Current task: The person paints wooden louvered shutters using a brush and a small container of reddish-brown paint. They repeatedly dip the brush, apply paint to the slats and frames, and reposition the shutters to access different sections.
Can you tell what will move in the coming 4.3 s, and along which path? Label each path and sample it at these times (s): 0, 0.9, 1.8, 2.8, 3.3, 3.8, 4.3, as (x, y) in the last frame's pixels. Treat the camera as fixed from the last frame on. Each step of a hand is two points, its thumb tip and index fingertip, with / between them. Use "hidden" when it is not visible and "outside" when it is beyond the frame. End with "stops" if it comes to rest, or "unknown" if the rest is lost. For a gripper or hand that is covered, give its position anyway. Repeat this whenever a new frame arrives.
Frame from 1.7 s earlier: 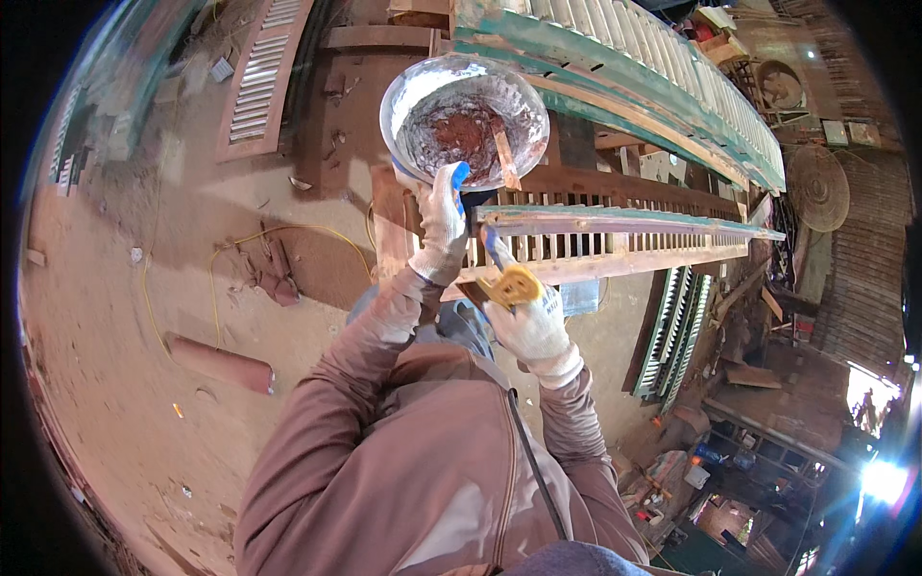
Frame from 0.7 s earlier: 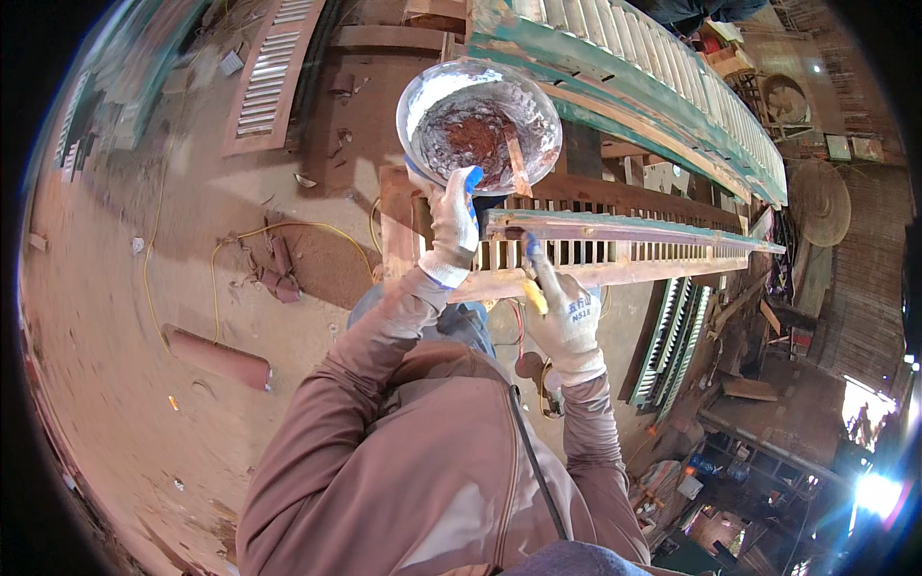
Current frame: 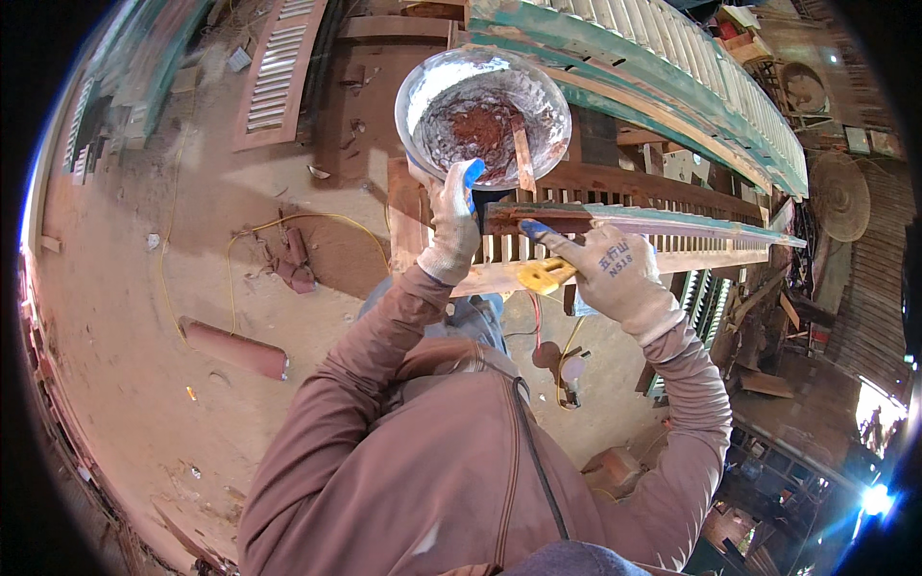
yellow-handled putty knife: (545, 275) (662, 229) (585, 99) (575, 300) (554, 304) (609, 311) (539, 292)
left hand: (468, 174)/(484, 165) (472, 207)/(483, 179) (495, 185)/(425, 130) (486, 192)/(419, 143) (486, 203)/(434, 156) (493, 186)/(414, 130) (483, 173)/(452, 141)
right hand: (581, 261)/(539, 228) (647, 245)/(645, 204) (568, 116)/(559, 107) (565, 292)/(556, 280) (541, 295)/(532, 285) (600, 293)/(590, 278) (532, 273)/(529, 266)

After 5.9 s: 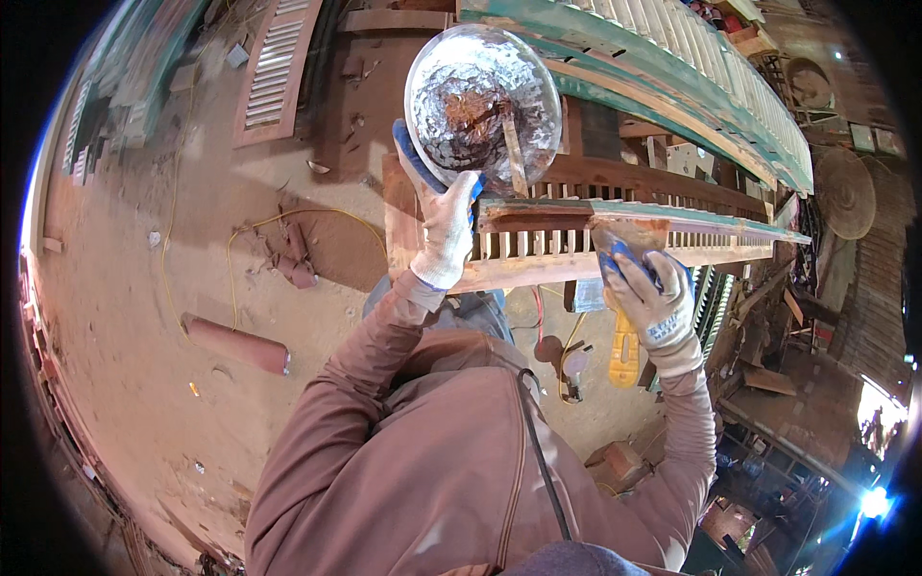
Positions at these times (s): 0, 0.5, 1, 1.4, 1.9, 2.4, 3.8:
metal bowl of reddish-brown paste: (483, 109) (487, 107) (482, 105) (476, 108) (483, 105) (480, 101) (482, 1)
yellow-handled putty knife: (628, 300) (547, 303) (634, 322) (598, 328) (584, 325) (658, 330) (750, 203)
left hand: (477, 176)/(406, 133) (486, 173)/(408, 121) (472, 173)/(405, 134) (449, 189)/(457, 165) (446, 174)/(445, 155) (434, 176)/(422, 134) (381, 40)/(391, 25)
right hand: (611, 291)/(600, 268) (534, 292)/(526, 274) (637, 300)/(634, 273) (602, 308)/(604, 282) (579, 299)/(594, 262) (649, 313)/(676, 290) (754, 196)/(758, 189)

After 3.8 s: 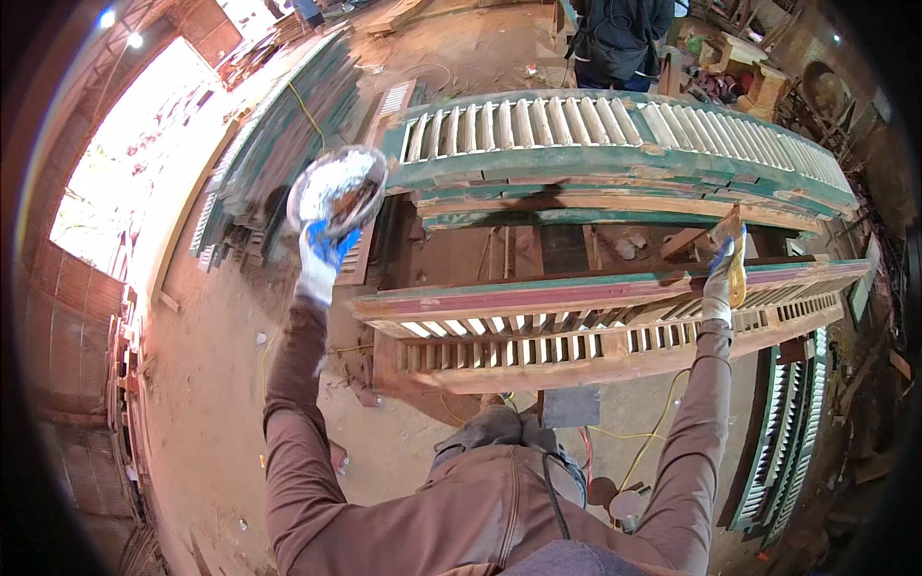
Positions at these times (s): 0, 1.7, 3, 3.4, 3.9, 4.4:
metal bowl of reddish-brown paste: (337, 192) (402, 134) stops
yellow-handled putty knife: (735, 255) (745, 314) (727, 443) (735, 451) (785, 478) (802, 420)
green shutter with white louvers: (619, 300) (676, 310) (650, 357) (657, 358) (665, 351) (665, 351)
left hand: (325, 219)/(336, 209) (374, 311)/(397, 316) (394, 338)/(400, 346) (401, 331)/(397, 340) (373, 220)/(362, 216) (729, 314)/(726, 286)
right hand: (731, 244)/(741, 233) (752, 308)/(769, 297) (715, 412)/(728, 417) (732, 418)/(735, 425) (801, 468)/(793, 443) (811, 419)/(805, 407)

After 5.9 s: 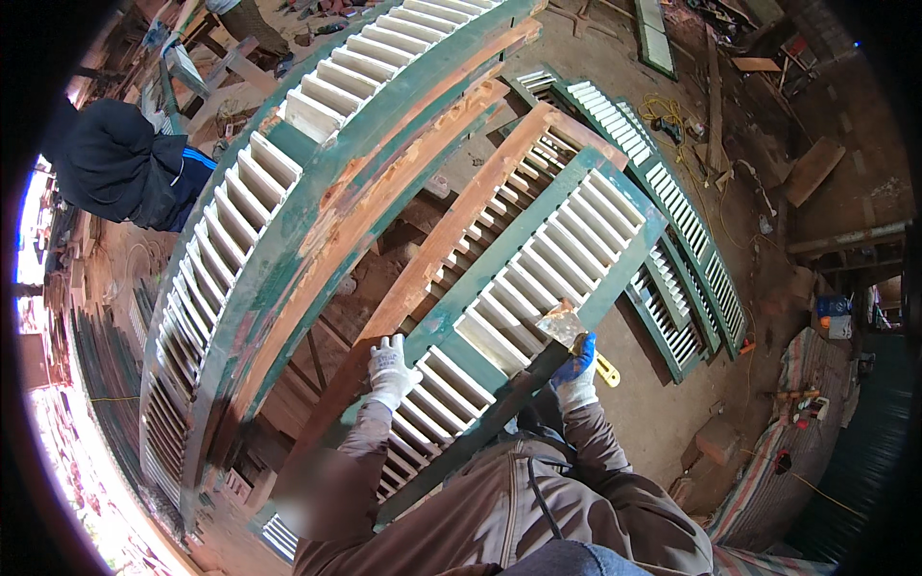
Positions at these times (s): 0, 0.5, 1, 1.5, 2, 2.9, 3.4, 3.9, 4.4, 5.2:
metal bowl of reddish-brown paste: (163, 507) (163, 507) (163, 507) (163, 507) (162, 512) (335, 392) (511, 286) (505, 318) (403, 401) (399, 410)
yellow-handled putty knife: (579, 343) (575, 301) (604, 255) (738, 289) (738, 293) (615, 268) (549, 260) (547, 283) (496, 305) (456, 307)
green shutter with white louvers: (447, 382) (414, 363) (379, 409) stops
left hand: (416, 373)/(399, 338) (392, 347)/(364, 310) (199, 484)/(203, 496) (176, 489)/(160, 505) (158, 477)/(143, 482) (340, 442)/(342, 432) (525, 344)/(472, 326) (513, 374)/(466, 353) (429, 446)/(431, 438) (429, 455)/(424, 446)
right hand: (590, 332)/(575, 326) (585, 288)/(571, 279) (619, 260)/(604, 245) (712, 259)/(699, 243) (733, 278)/(728, 269) (602, 273)/(598, 257) (537, 286)/(538, 277) (540, 303)/(524, 301) (482, 300)/(458, 293) (446, 303)/(425, 297)

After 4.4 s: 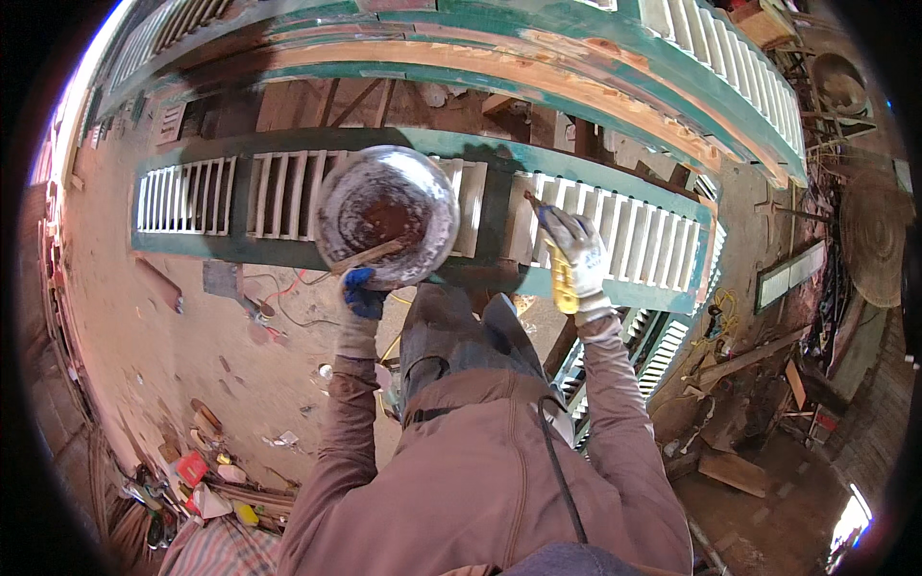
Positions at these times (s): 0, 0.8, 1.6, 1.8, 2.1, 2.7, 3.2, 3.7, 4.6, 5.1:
metal bowl of reddish-brown paste: (386, 217) (370, 217) (372, 219) (372, 220) (370, 219) (370, 223) (369, 221) (369, 216) (372, 209) (367, 207)
yellow-handled putty knife: (555, 255) (524, 215) (532, 218) (532, 223) (527, 218) (546, 230) (537, 201) (510, 327) (492, 313) (483, 332)
left hand: (358, 274)/(368, 270) (347, 280)/(351, 268) (348, 281)/(354, 274) (353, 282)/(357, 276) (357, 282)/(358, 275) (355, 284)/(355, 278) (345, 283)/(350, 276) (351, 278)/(355, 271) (348, 270)/(355, 262) (342, 259)/(354, 249)
right hand: (551, 239)/(547, 212) (521, 205)/(515, 180) (522, 207)/(511, 189) (522, 207)/(511, 192) (516, 207)/(505, 194) (536, 219)/(522, 204) (522, 189)/(515, 175) (509, 304)/(501, 288) (493, 296)/(493, 275) (479, 310)/(481, 290)

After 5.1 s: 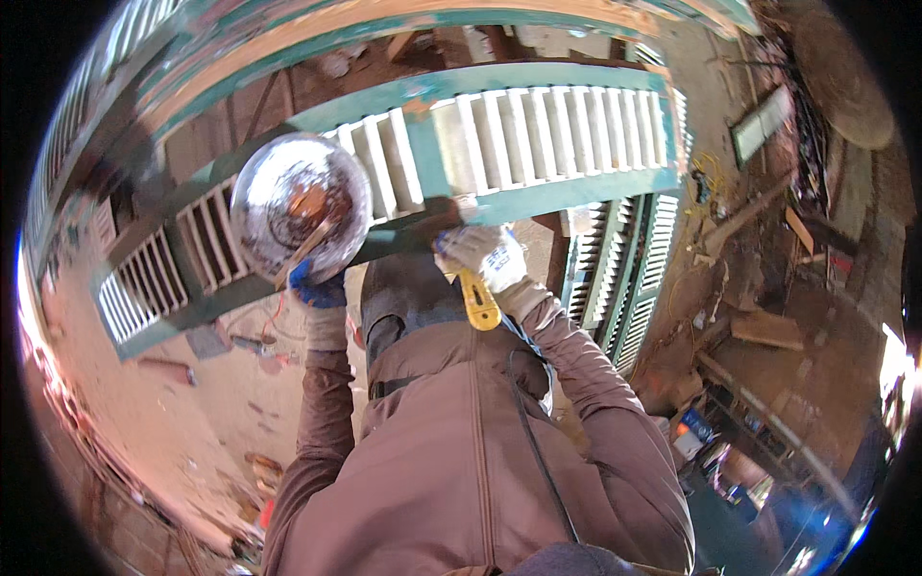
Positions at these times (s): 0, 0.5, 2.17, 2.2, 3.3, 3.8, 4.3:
metal bowl of reddish-brown paste: (301, 207) (364, 151) (472, 112) (478, 106) (383, 320) (278, 382) (211, 325)
yellow-handled putty knife: (468, 281) (625, 275) (684, 134) (683, 127) (504, 237) (257, 351) (202, 300)
left hand: (301, 268)/(307, 253) (343, 218)/(348, 202) (450, 159)/(449, 147) (453, 156)/(454, 142) (403, 363)/(370, 345) (318, 413)/(274, 409) (238, 374)/(223, 360)
right hand: (455, 261)/(449, 239) (619, 253)/(624, 230) (671, 121)/(665, 110) (672, 112)/(665, 102) (480, 262)/(462, 239) (270, 378)/(282, 357) (214, 325)/(207, 315)

